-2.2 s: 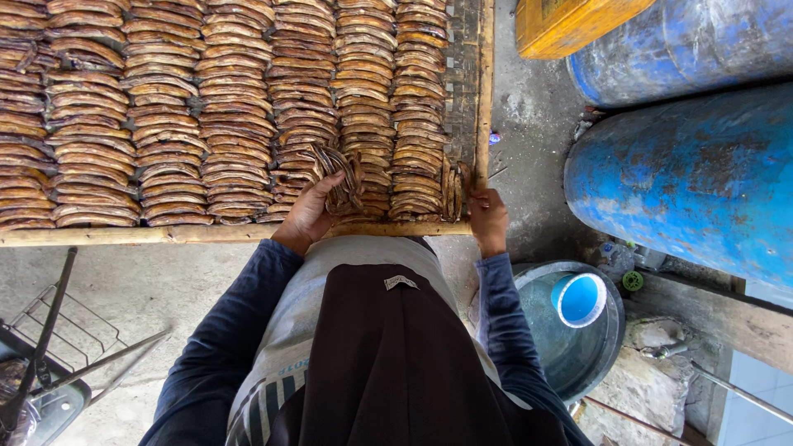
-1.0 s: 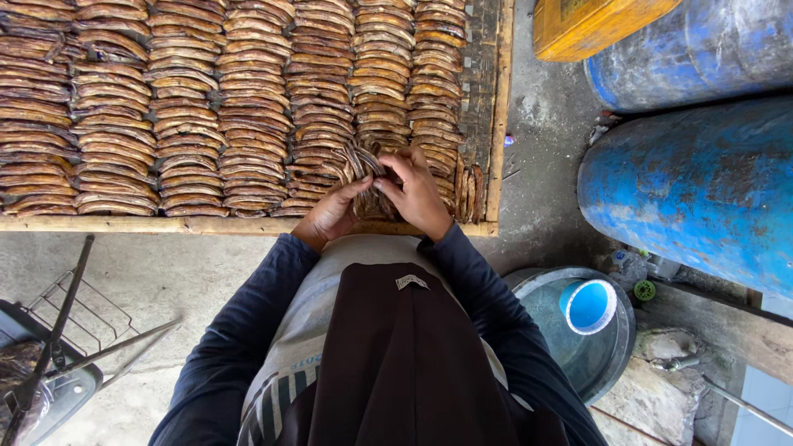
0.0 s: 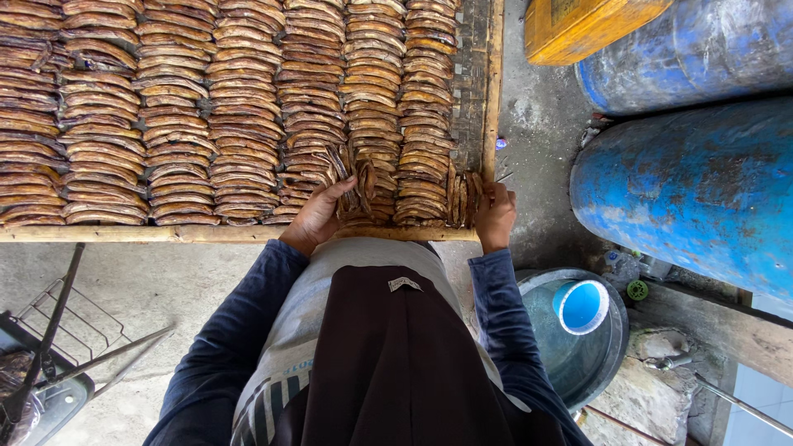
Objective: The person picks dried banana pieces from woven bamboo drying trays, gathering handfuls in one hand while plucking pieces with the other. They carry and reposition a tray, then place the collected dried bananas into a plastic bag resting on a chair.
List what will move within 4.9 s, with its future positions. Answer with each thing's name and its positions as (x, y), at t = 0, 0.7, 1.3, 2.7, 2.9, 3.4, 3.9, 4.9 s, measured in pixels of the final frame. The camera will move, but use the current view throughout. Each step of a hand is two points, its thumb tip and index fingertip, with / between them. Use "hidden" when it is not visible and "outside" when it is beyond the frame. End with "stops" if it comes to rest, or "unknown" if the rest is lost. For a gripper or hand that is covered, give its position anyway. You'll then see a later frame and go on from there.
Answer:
bunch of dried banana pieces: (351, 181) (367, 180) (358, 175) (350, 173) (352, 173) (356, 177) (359, 171) (347, 171)
orange-brown dried banana piece: hidden hidden (437, 157) (485, 133) (481, 143) (482, 138) (482, 140) (482, 145)
left hand: (350, 176)/(353, 178) (357, 184)/(370, 185) (356, 176)/(378, 169) (350, 171)/(369, 164) (353, 171)/(374, 166) (356, 173)/(376, 169) (351, 169)/(377, 165) (343, 166)/(369, 161)
right hand: (488, 195)/(487, 186) (461, 178)/(469, 175) (446, 148)/(443, 145) (491, 150)/(498, 146) (488, 160)/(492, 157) (481, 138)/(479, 127) (460, 143)/(464, 135) (492, 127)/(494, 117)

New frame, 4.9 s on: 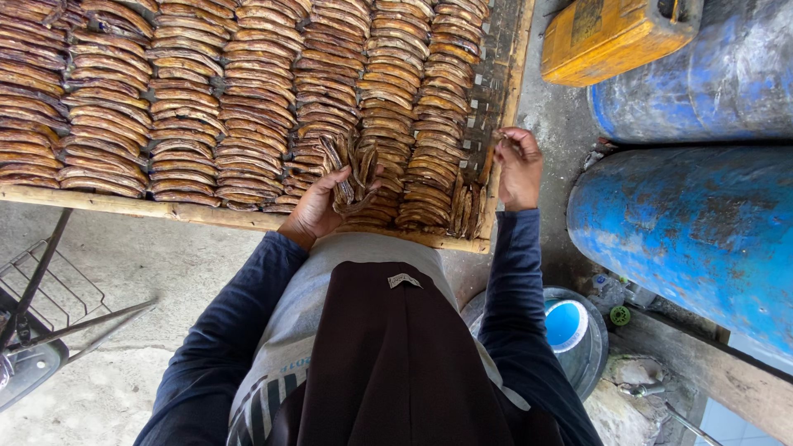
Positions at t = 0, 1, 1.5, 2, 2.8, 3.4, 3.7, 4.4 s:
bunch of dried banana pieces: (349, 172) (350, 172) (358, 174) (347, 174) (348, 176) (345, 176) (346, 177) (366, 162)
brown dried banana piece: hidden hidden hidden (456, 122) (480, 174) (477, 149) (479, 153) hidden
right hand: (500, 143)/(503, 134) (473, 165)/(476, 161) (371, 196)/(384, 174) (468, 139)/(470, 126) (492, 182)/(492, 170) (485, 138)/(489, 134) (494, 142)/(490, 139) (385, 172)/(397, 151)

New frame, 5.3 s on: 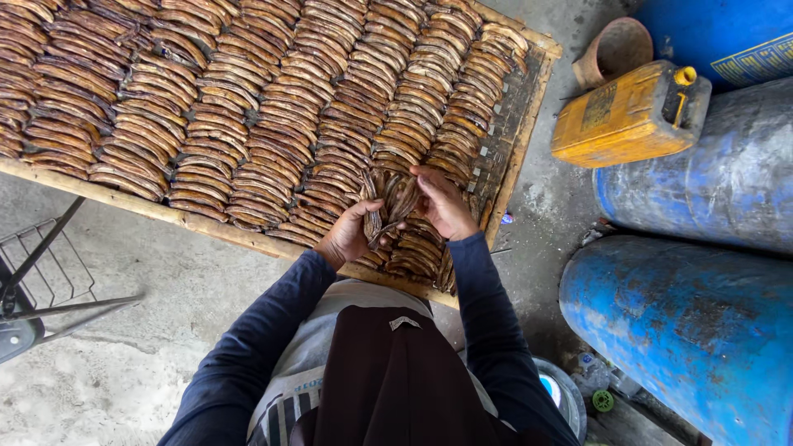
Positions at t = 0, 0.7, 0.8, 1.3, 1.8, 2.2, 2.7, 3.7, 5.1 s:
thin dried banana piece: hidden (461, 177) (507, 149) (483, 163) (479, 171) hidden hidden hidden hidden
tan dried banana piece: hidden hidden hidden hidden hidden (483, 144) (487, 168) (483, 168) hidden
left hand: (379, 202)/(397, 202) (382, 200)/(401, 199) (380, 199)/(400, 197) (382, 199)/(400, 198) (392, 206)/(414, 207) (379, 197)/(398, 192) (382, 199)/(401, 196) (378, 191)/(401, 191) (395, 221)/(397, 210)
right hand: (421, 182)/(415, 171) (476, 173)/(478, 162) (507, 154)/(512, 149) (479, 197)/(476, 187) (425, 209)/(423, 193) (496, 161)/(499, 156) (489, 183)/(494, 185) (391, 242)/(392, 216) (506, 159)/(508, 156)

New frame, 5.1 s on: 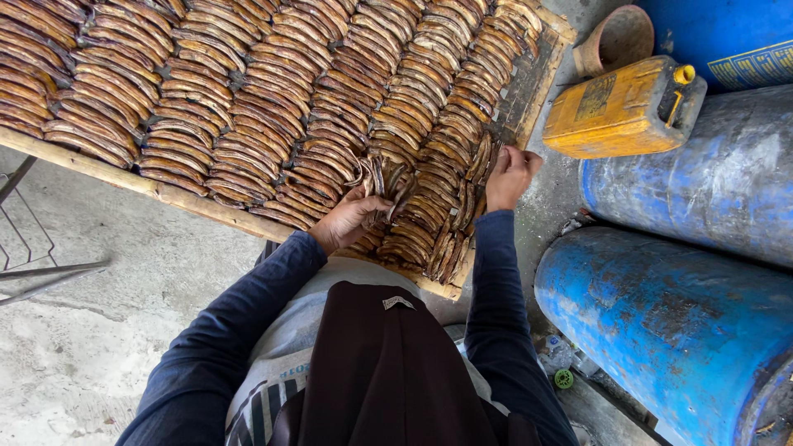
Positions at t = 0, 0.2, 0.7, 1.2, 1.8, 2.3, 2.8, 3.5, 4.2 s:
bunch of dried banana pieces: (385, 188) (384, 187) (375, 183) (373, 181) (375, 185) (384, 187) (375, 180) (375, 180) (395, 165)
tan dried banana piece: hidden hidden (460, 187) (500, 158) (497, 161) hidden hidden hidden hidden
curved dried banana piece: hidden hidden hidden hidden hidden hidden (454, 185) (504, 112) (502, 107)
left hand: (387, 205)/(390, 194) (386, 205)/(388, 195) (378, 190)/(390, 184) (376, 188)/(383, 181) (382, 191)/(392, 184) (387, 196)/(399, 187) (383, 195)/(390, 184) (384, 198)/(387, 188) (406, 181)/(407, 174)
right hand: (504, 147)/(507, 145) (451, 178)/(455, 178) (469, 180)/(469, 176) (498, 157)/(506, 154) (498, 166)/(502, 164) (463, 177)/(469, 166) (457, 169)/(454, 165) (510, 93)/(516, 90) (425, 176)/(429, 171)

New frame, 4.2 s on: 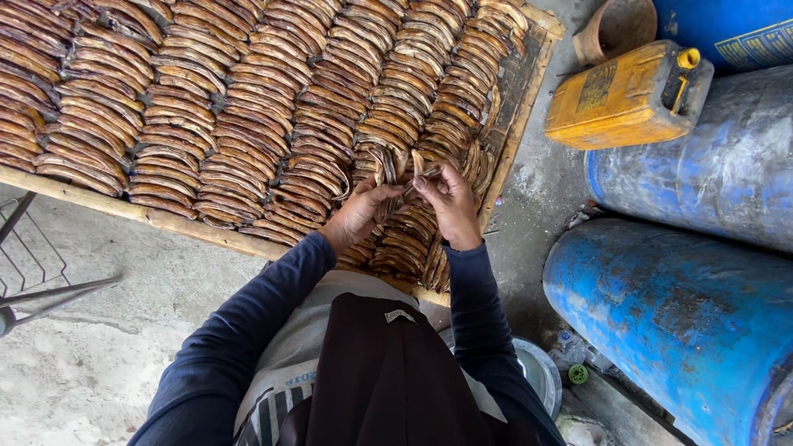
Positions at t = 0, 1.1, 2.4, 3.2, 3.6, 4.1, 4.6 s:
bunch of dried banana pieces: (387, 173) (393, 163) (403, 163) (391, 156) (388, 170) (390, 174) (403, 181)
pale dried banana piece: (418, 168) (479, 141) (496, 116) hidden hidden hidden hidden
tan dried banana piece: hidden hidden hidden (468, 142) (512, 112) (506, 118) (502, 118)
left hand: (398, 189)/(400, 181) (412, 179)/(406, 163) (415, 174)/(410, 166) (415, 171)/(409, 163) (397, 177)/(395, 170) (401, 181)/(401, 172) (402, 170)/(425, 178)
right hand: (416, 184)/(420, 179) (481, 142)/(482, 136) (504, 121)/(504, 115) (471, 155)/(475, 151) (505, 121)/(525, 121) (506, 122)/(515, 114) (511, 124)/(514, 114)

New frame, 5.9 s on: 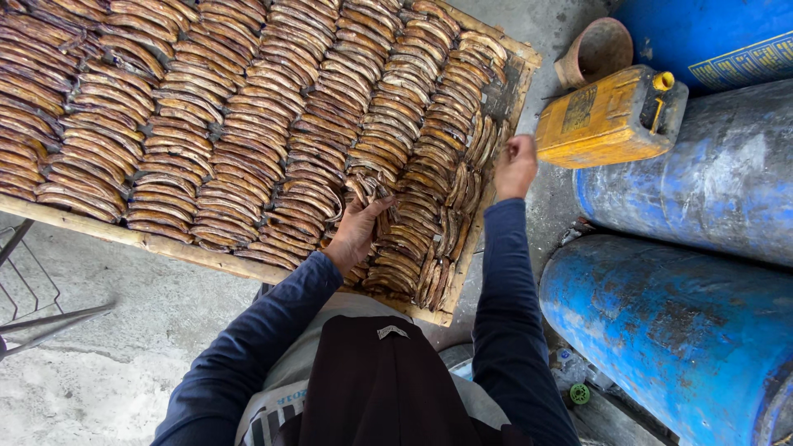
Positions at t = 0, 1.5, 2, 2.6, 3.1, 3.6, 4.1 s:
bunch of dried banana pieces: (370, 197) (376, 193) (365, 197) (371, 195) (362, 187) (357, 187) (375, 188)
long golden dried banana piece: hidden (477, 140) (521, 76) (512, 86) (508, 79) stops
brown dried banana piece: hidden hidden hidden hidden (427, 148) (520, 81) (516, 85)
left hand: (388, 200)/(386, 196) (392, 205)/(392, 197) (378, 204)/(375, 199) (382, 206)/(380, 196) (383, 201)/(386, 191) (377, 202)/(379, 193) (374, 185)/(399, 186)
right hand: (505, 145)/(510, 141) (468, 147)/(470, 134) (520, 77)/(530, 66) (512, 106)/(515, 93) (445, 142)/(450, 138) (504, 103)/(508, 95) (428, 151)/(428, 140)

